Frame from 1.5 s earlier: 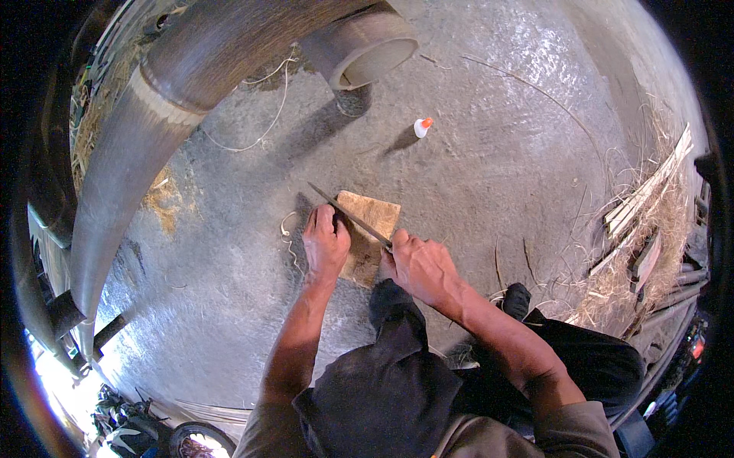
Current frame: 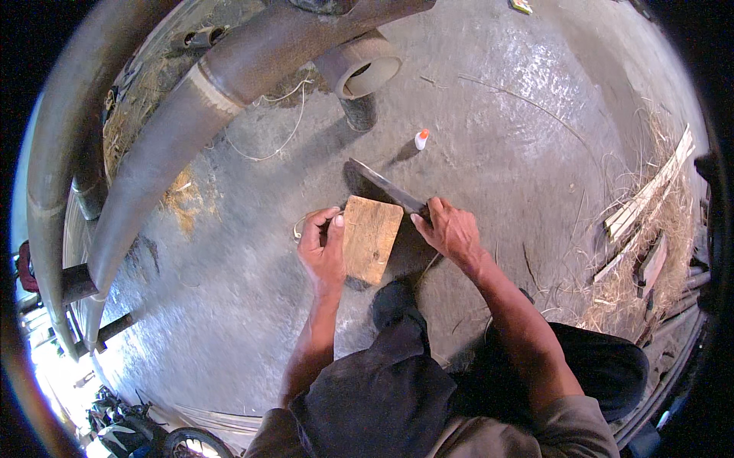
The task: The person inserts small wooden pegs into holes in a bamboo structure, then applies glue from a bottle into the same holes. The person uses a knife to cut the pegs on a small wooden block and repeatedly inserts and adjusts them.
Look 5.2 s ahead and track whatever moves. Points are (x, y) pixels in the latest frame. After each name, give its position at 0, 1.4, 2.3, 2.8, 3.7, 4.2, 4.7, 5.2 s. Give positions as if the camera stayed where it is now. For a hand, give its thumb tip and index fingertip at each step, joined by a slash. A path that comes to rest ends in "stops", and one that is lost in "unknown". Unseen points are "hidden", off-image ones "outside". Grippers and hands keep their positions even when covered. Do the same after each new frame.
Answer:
knife with wooden handle: (406, 200) (478, 225) stops
small thin wooden peg: (341, 212) (356, 109) (349, 105) (340, 105) stops
left hand: (337, 217)/(334, 211) (347, 112)/(342, 106) (337, 107)/(340, 92) (330, 109)/(339, 98) (336, 106)/(337, 89) (331, 109)/(332, 92) (333, 113)/(333, 94) (337, 107)/(340, 94)
right hand: (416, 220)/(434, 214) (368, 121)/(367, 128) (351, 116)/(360, 120) (345, 109)/(356, 110) (347, 111)/(349, 108) (345, 108)/(349, 105) (350, 108)/(350, 106) (352, 108)/(358, 105)

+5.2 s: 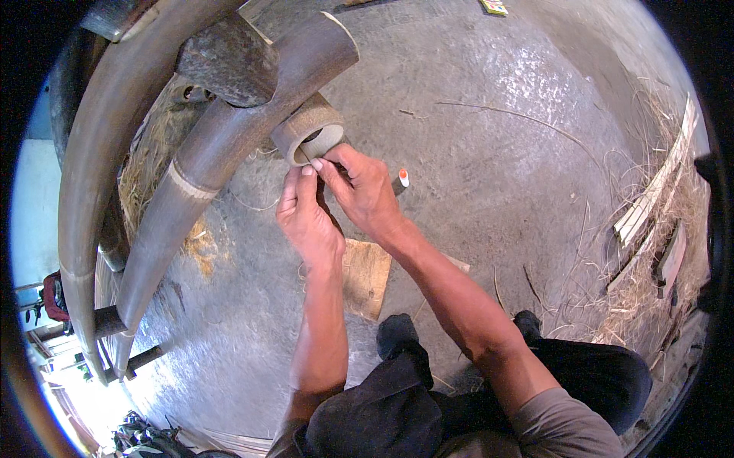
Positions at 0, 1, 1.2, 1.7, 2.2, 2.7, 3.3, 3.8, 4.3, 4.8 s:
small thin wooden peg: (311, 164) (310, 166) (309, 167) (308, 169) (296, 165) (294, 168) hidden hidden hidden hidden
left hand: (306, 168)/(310, 152) (305, 171)/(310, 159) (305, 171)/(313, 161) (303, 170)/(309, 157) (298, 169)/(300, 157) (289, 167)/(287, 155) (247, 150)/(324, 129) (257, 156)/(305, 145) (261, 157)/(279, 148) (271, 154)/(284, 148)
right hand: (321, 165)/(327, 160) (321, 174)/(326, 166) (321, 175)/(326, 167) (325, 177)/(327, 169) (380, 219)/(386, 214) (360, 140)/(350, 154) (366, 123)/(361, 152) (362, 159)/(360, 166) (306, 177)/(309, 172) (309, 174)/(310, 168)

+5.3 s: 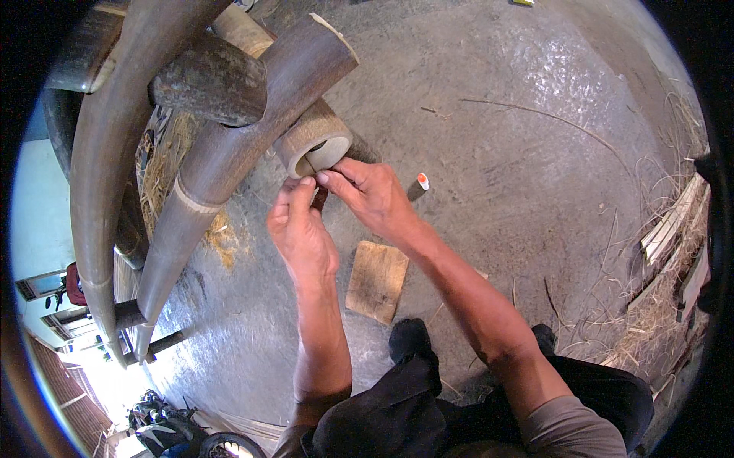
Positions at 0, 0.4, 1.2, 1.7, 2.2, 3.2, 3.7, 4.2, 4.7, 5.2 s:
white glue bottle with orange tip: (423, 181) (423, 181) (423, 181) (423, 181) (423, 181) (423, 181) (423, 181) (423, 181) (424, 178) (385, 214)
left hand: (306, 180)/(309, 173) (309, 182)/(312, 169) (325, 174)/(326, 167) (331, 171)/(336, 161) (348, 176)/(346, 149) (351, 150)/(348, 122) (354, 161)/(351, 131) (306, 171)/(332, 156) (387, 216)/(378, 196) (360, 212)/(366, 200)
right hand: (324, 178)/(325, 173) (325, 176)/(328, 175) (358, 179)/(358, 165) (355, 179)/(355, 157) (384, 182)/(385, 146) (355, 142)/(365, 134) (364, 150)/(363, 140) (453, 190)/(462, 163) (420, 193)/(431, 182) (393, 229)/(396, 216)

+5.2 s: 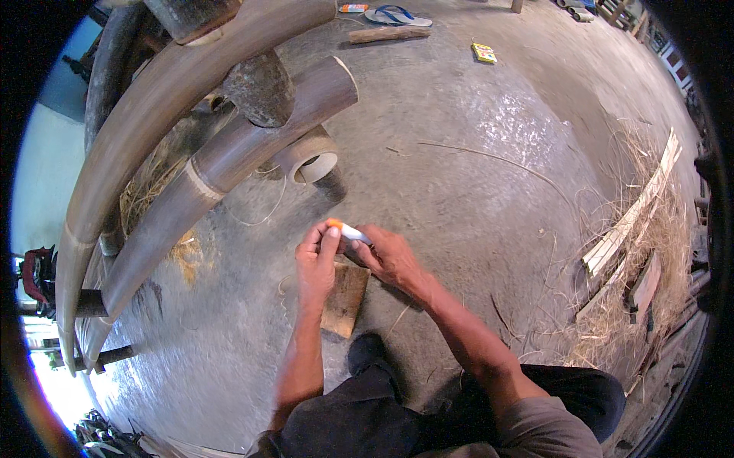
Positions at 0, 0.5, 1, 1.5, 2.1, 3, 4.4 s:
white glue bottle with orange tip: (351, 232) (364, 223) (364, 223) (367, 222) (366, 219) (377, 212) (341, 173)
left hand: (331, 227)/(336, 219) (306, 187)/(303, 175) (304, 189)/(302, 177) (299, 193)/(299, 182) (299, 192)/(303, 183) (309, 185)/(306, 183) (310, 227)/(311, 215)
right hand: (357, 245)/(360, 235) (367, 236)/(368, 234) (366, 237)/(368, 236) (369, 237)/(370, 235) (368, 236)/(369, 227) (381, 226)/(379, 217) (351, 187)/(352, 180)

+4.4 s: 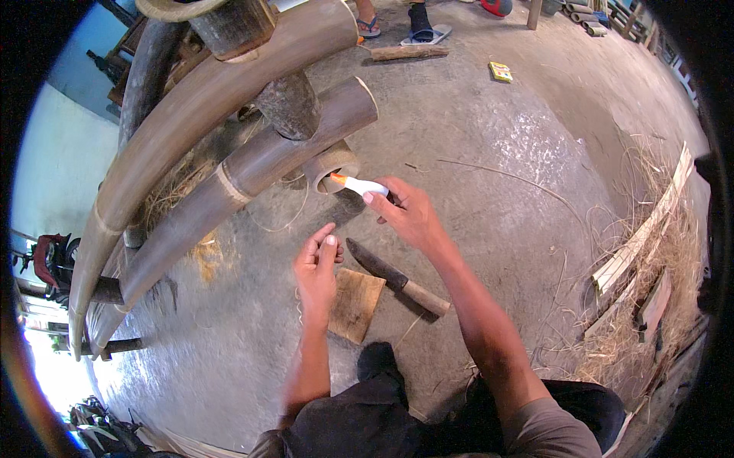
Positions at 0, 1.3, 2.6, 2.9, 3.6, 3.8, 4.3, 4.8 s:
white glue bottle with orange tip: (361, 185) (341, 179) (342, 178) (342, 176) (347, 179) (344, 177) (342, 178) (349, 181)
left hand: (330, 235)/(331, 224) (389, 300)/(391, 295) stops
right hand: (370, 199)/(371, 193) (345, 190)/(346, 174) (345, 183)/(349, 173) (346, 183)/(349, 171) (351, 182)/(358, 177) (347, 180)/(355, 175) (345, 184)/(354, 178) (352, 187)/(357, 179)

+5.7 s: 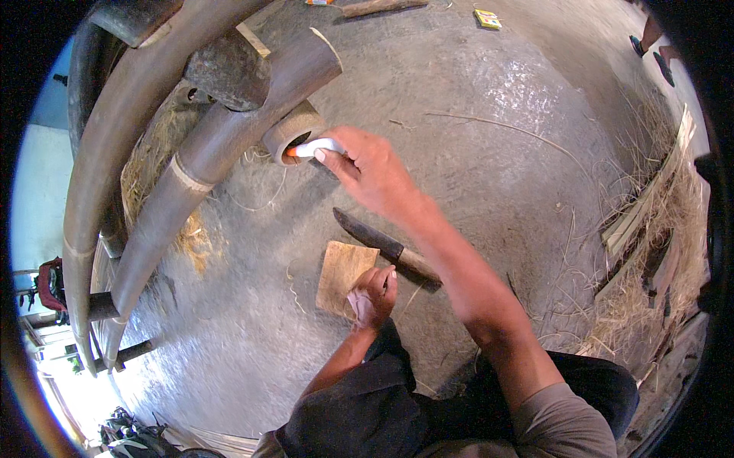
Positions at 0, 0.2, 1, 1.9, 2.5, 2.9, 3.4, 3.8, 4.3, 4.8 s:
white glue bottle with orange tip: (313, 148) (310, 145) (320, 154) (322, 156) (316, 148) (321, 153) (324, 154) (332, 162) (330, 199) (316, 181)
left hand: (392, 273)/(392, 269) (392, 273)/(392, 268) (392, 273)/(392, 269) (393, 273)/(392, 269) (393, 272)/(391, 268) (393, 272)/(393, 269) (393, 271)/(392, 268) (393, 272)/(393, 266) (357, 254)/(347, 242) (389, 274)/(370, 253)
right hand: (321, 155)/(324, 144) (319, 153)/(323, 142) (325, 159)/(328, 149) (328, 159)/(333, 151) (327, 158)/(334, 151) (332, 158)/(336, 150) (335, 161)/(341, 153) (346, 170)/(346, 160) (339, 209)/(334, 206) (320, 191)/(317, 190)

